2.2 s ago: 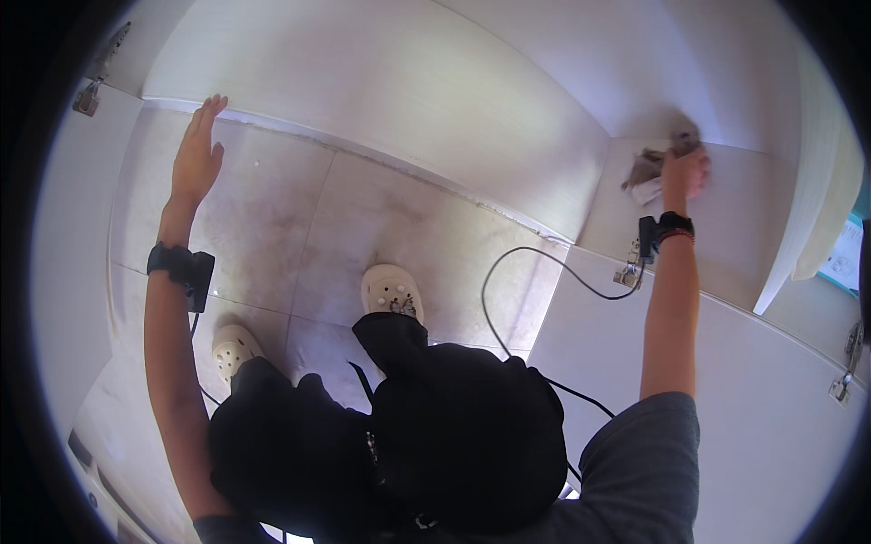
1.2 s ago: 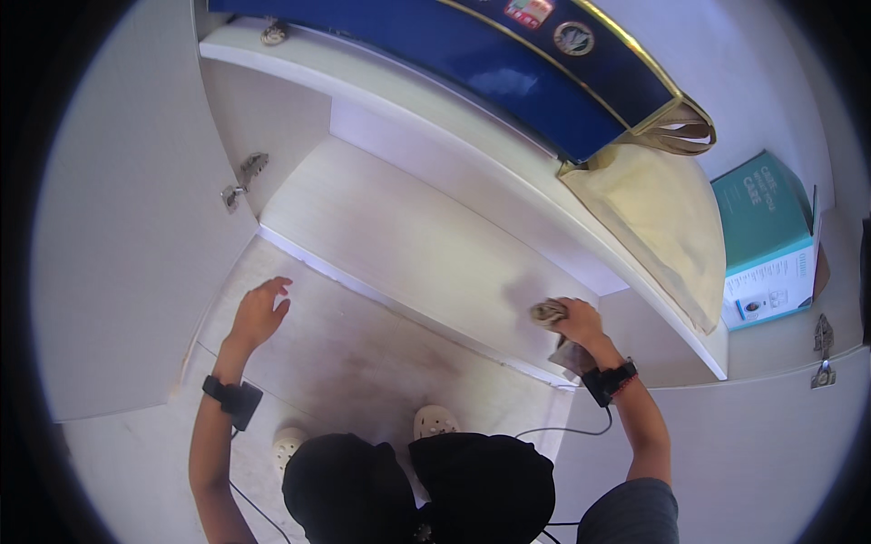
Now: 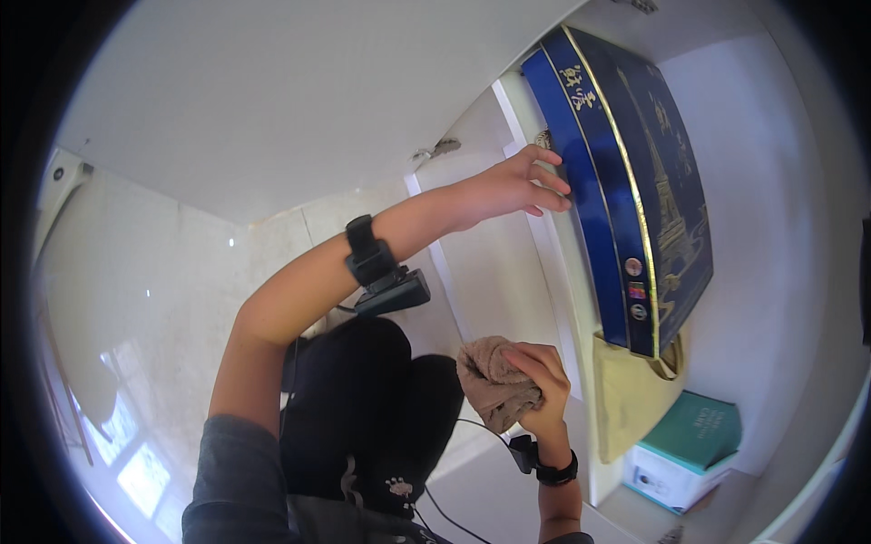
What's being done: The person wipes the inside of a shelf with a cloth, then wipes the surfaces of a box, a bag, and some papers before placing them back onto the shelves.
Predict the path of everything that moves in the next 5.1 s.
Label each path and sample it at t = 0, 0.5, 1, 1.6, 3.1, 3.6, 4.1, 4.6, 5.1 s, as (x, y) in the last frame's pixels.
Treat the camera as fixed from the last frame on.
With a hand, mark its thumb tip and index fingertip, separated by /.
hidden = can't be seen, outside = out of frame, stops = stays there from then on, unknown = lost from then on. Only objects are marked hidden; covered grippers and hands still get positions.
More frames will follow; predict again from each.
brown cleaning cloth: (495, 381) (698, 362) (687, 312) (681, 349) (679, 283) (677, 243) (659, 163) (658, 144) (605, 103)
blue Eiffel Tower gift box: (633, 190) (633, 190) (615, 201) (626, 209) (614, 204) (612, 211) (602, 222) (606, 227) (595, 229)
left hand: (565, 204)/(560, 169) (598, 247)/(548, 220) (641, 294)/(564, 261) (653, 270)/(590, 256) (599, 235)/(541, 212) (597, 245)/(545, 223) (595, 257)/(546, 231) (598, 262)/(549, 238) (594, 252)/(549, 229)
right hand: (507, 384)/(508, 353) (716, 350)/(716, 333) (719, 285)/(720, 284) (711, 329)/(712, 327) (692, 240)/(697, 247) (688, 211)/(697, 223) (666, 139)/(675, 136) (656, 110)/(668, 90) (613, 102)/(618, 56)

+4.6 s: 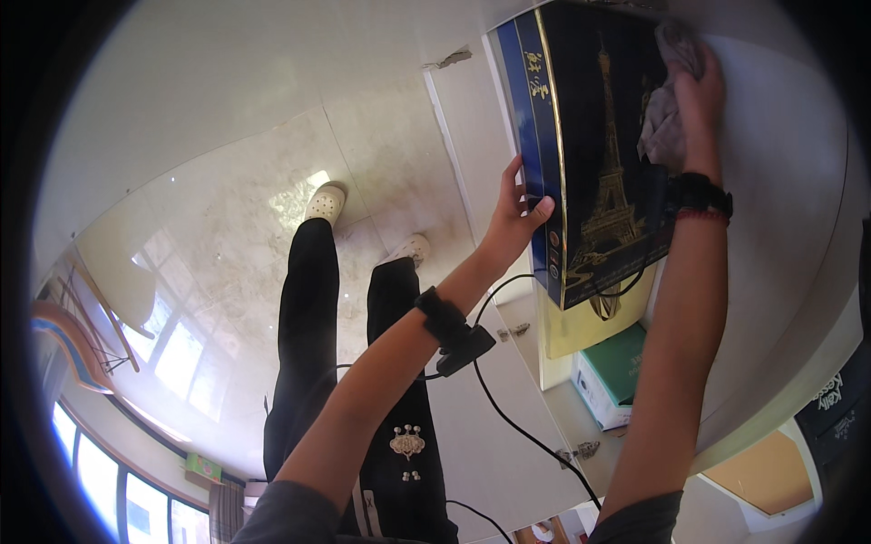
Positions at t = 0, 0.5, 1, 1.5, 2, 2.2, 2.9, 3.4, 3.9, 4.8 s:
brown cleaning cloth: (670, 92) (577, 53) (566, 216) (623, 316) (629, 96) (616, 202) (704, 184) (632, 256) (626, 346) (614, 317)
blue Eiffel Tower gift box: (596, 152) (583, 155) (609, 127) (605, 158) (582, 170) (594, 168) (610, 177) (609, 165) (612, 172) (555, 182)
left hand: (552, 198)/(520, 159) (548, 189)/(518, 153) (538, 181)/(517, 165) (545, 181)/(524, 171) (538, 179)/(514, 167) (543, 181)/(520, 169) (570, 190)/(539, 172) (584, 199)/(514, 164) (592, 219)/(528, 174) (499, 267)/(462, 211)
right hand: (676, 57)/(701, 41) (588, 53)/(606, 2) (591, 221)/(571, 172) (646, 321)/(651, 293) (665, 131)/(657, 93) (630, 208)/(638, 186) (709, 182)/(725, 167) (646, 264)/(650, 243) (657, 336)/(655, 318) (667, 309)/(659, 286)

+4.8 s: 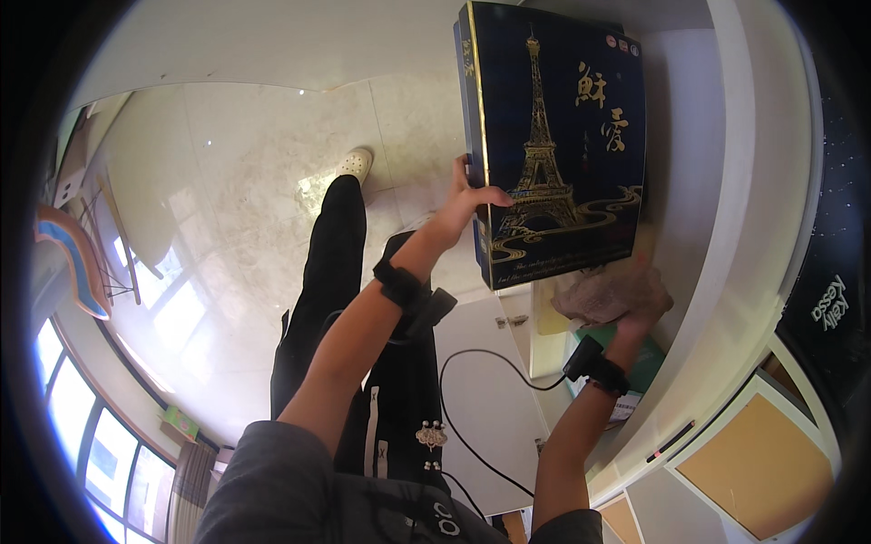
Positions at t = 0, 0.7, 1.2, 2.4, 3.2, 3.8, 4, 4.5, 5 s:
brown cleaning cloth: (606, 291) (617, 244) (619, 248) (615, 258) (577, 294) (552, 300) (550, 315) (517, 361) (529, 390)
blue Eiffel Tower gift box: (555, 143) (551, 144) (553, 140) (548, 147) (487, 175) (468, 180) (460, 179) (378, 226) (415, 238)
dark green bag: hidden hidden hidden (652, 181) (627, 160) (605, 169) (591, 202) (514, 266) (535, 269)
left hand: (504, 197)/(481, 162) (485, 195)/(477, 159) (482, 191)/(478, 158) (475, 154)/(485, 154) (395, 219)/(428, 188) (380, 224)/(410, 194) (366, 235)/(393, 201) (272, 302)/(292, 258) (258, 312)/(292, 256)
right hand: (656, 287)/(650, 267) (652, 216)/(648, 208) (658, 230)/(648, 216) (651, 243)/(641, 240) (607, 286)/(598, 258) (578, 289)/(566, 248) (574, 311)/(575, 239) (537, 364)/(530, 274) (558, 390)/(551, 303)

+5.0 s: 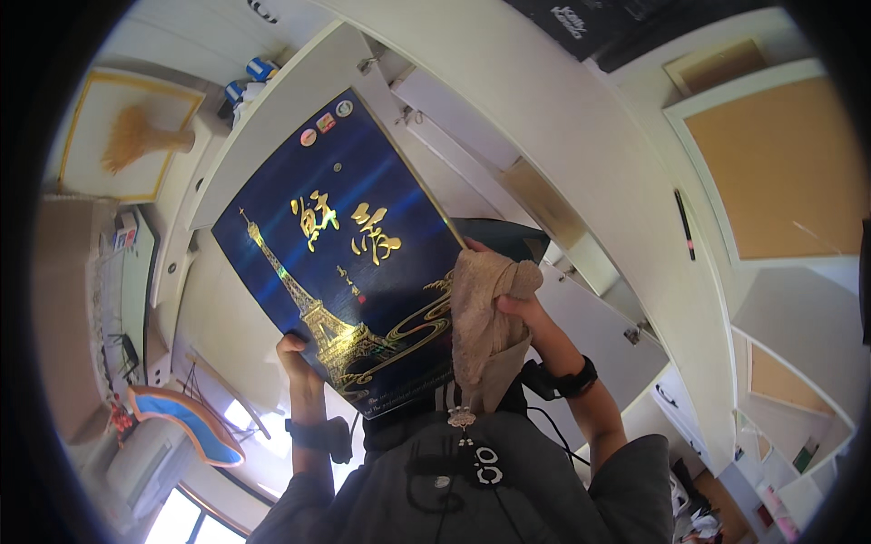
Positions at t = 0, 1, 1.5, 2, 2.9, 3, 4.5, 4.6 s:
brown cleaning cloth: (487, 321) (675, 373) (685, 330) (696, 346) (678, 334) (672, 339) (518, 356) (520, 363)
blue Eiffel Tower gift box: (343, 256) (573, 324) (573, 307) (582, 322) (555, 292) (556, 290) (562, 260) (562, 263)
dark green bag: (504, 238) hidden hidden hidden (496, 277) stops
left hand: (297, 348)/(310, 310) (472, 350)/(508, 299) (504, 349)/(540, 297) (502, 335)/(521, 284) (514, 350)/(480, 296) (515, 350)/(481, 295) (467, 305)/(503, 297) (469, 307)/(505, 300)
right hand: (496, 303)/(471, 245) (720, 332)/(686, 305) (731, 304)/(709, 267) (741, 337)/(738, 305) (703, 312)/(697, 285) (697, 318)/(692, 290) (451, 328)/(440, 301) (459, 333)/(442, 305)

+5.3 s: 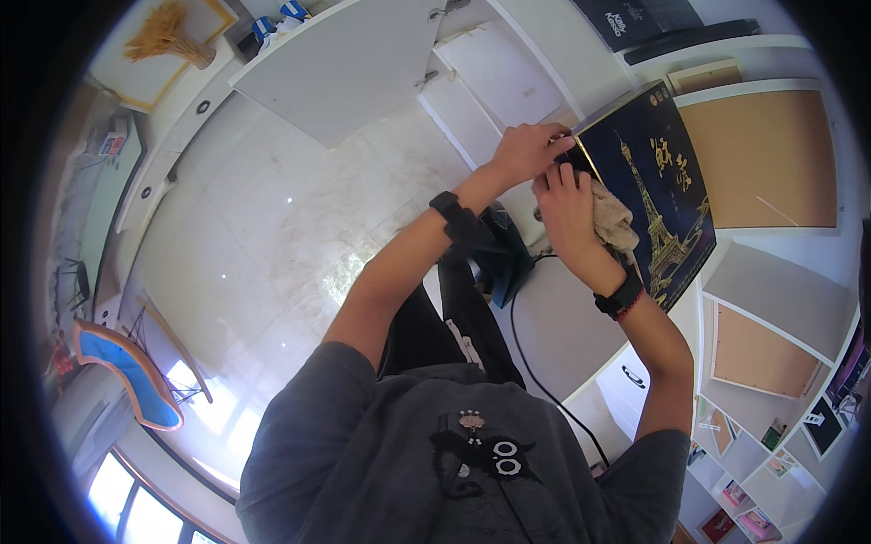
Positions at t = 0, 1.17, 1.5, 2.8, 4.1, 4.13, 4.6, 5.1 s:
brown cleaning cloth: (608, 218) (577, 302) (576, 243) (507, 133) (586, 119) (578, 123) (452, 194) (531, 204)
blue Eiffel Tower gift box: (646, 190) (665, 216) (665, 216) (646, 196) (643, 195) (644, 197) (643, 197) (658, 194)
left hand: (568, 142)/(561, 128) (565, 297)/(583, 250) (551, 266)/(564, 208) (518, 137)/(496, 129) (597, 123)/(580, 101) (590, 130)/(574, 108) (457, 194)/(452, 181) (521, 213)/(520, 183)
right hand: (547, 194)/(548, 182) (593, 309)/(588, 274) (614, 237)/(607, 201) (622, 210)/(579, 196) (606, 255)/(580, 237) (606, 255)/(580, 237) (614, 249)/(576, 230) (573, 238)/(521, 206)

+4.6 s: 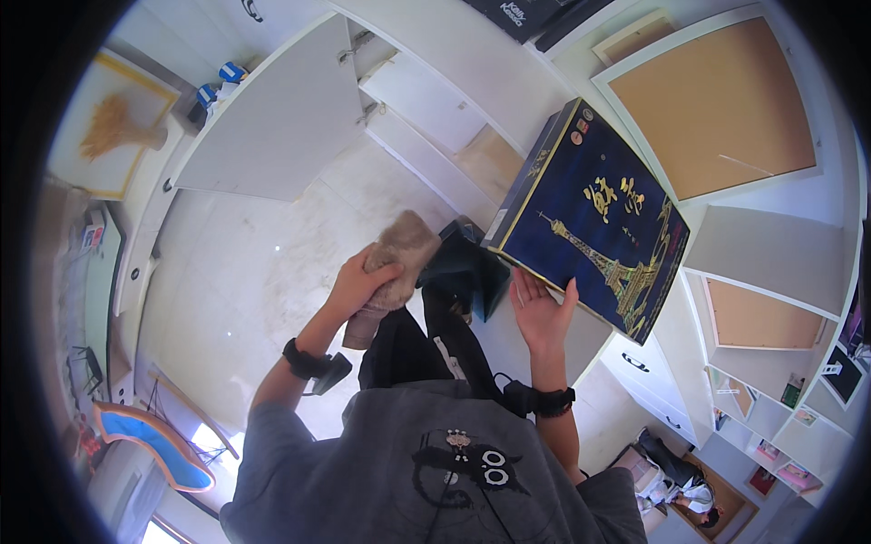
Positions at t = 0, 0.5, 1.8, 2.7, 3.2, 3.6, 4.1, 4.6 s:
brown cleaning cloth: (396, 265) (460, 283) (590, 97) (745, 253) (645, 100) (637, 94) (668, 154) (685, 206)
blue Eiffel Tower gift box: (596, 222) (602, 234) (583, 234) (567, 222) (582, 226) (575, 222) (589, 226) (591, 230)
left hand: (400, 268)/(395, 250) (447, 301)/(448, 259) (520, 238)/(508, 230) (482, 164)/(489, 166) (541, 243)/(534, 244) (532, 237)/(539, 234) (535, 234)/(560, 227) (535, 233)/(563, 225)
right hand: (573, 281)/(532, 266) (509, 308)/(460, 271) (603, 114)/(604, 83) (750, 261)/(746, 244) (648, 110)/(634, 95) (639, 103)/(624, 90) (672, 162)/(655, 149) (688, 215)/(674, 198)

